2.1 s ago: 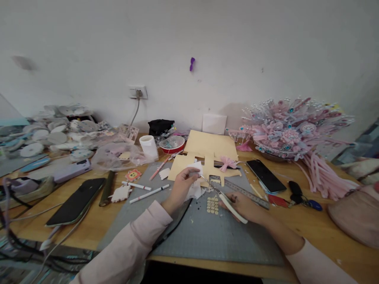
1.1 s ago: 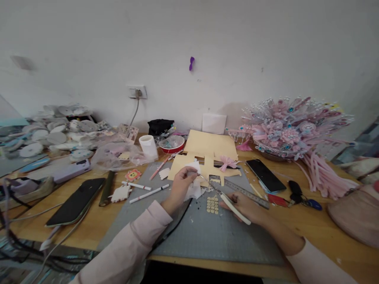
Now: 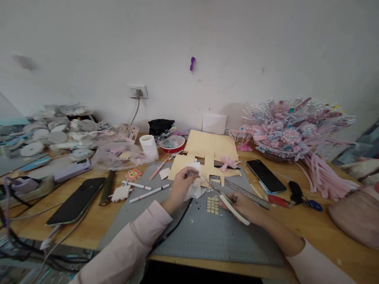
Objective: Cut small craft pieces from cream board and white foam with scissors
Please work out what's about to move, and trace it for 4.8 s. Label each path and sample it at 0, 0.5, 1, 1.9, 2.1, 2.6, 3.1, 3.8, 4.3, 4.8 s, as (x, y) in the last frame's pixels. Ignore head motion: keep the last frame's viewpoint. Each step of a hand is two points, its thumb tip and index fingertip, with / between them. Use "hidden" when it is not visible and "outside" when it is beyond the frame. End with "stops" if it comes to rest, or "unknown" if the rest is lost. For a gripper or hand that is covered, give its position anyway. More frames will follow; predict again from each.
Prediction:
right hand: (217, 206)/(231, 210) (220, 201)/(229, 206) (227, 197)/(224, 204) (221, 201)/(219, 211) (220, 202)/(219, 212) (220, 203)/(221, 211) (220, 203)/(221, 212) (219, 204)/(221, 211) (220, 203)/(222, 210) (221, 201)/(224, 209)

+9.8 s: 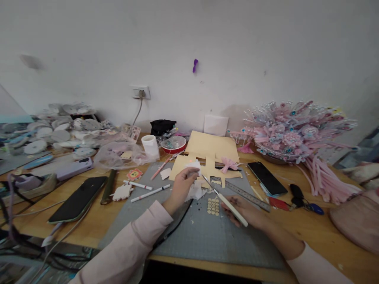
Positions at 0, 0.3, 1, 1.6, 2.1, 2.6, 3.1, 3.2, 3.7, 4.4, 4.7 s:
left hand: (198, 174)/(199, 170) (199, 174)/(200, 170) (199, 174)/(199, 170) (199, 174)/(199, 170) (198, 173)/(198, 168) (200, 174)/(201, 169) (199, 175)/(200, 170) (199, 175)/(200, 170) (198, 173)/(197, 171) (199, 175)/(198, 168) (198, 175)/(192, 175)

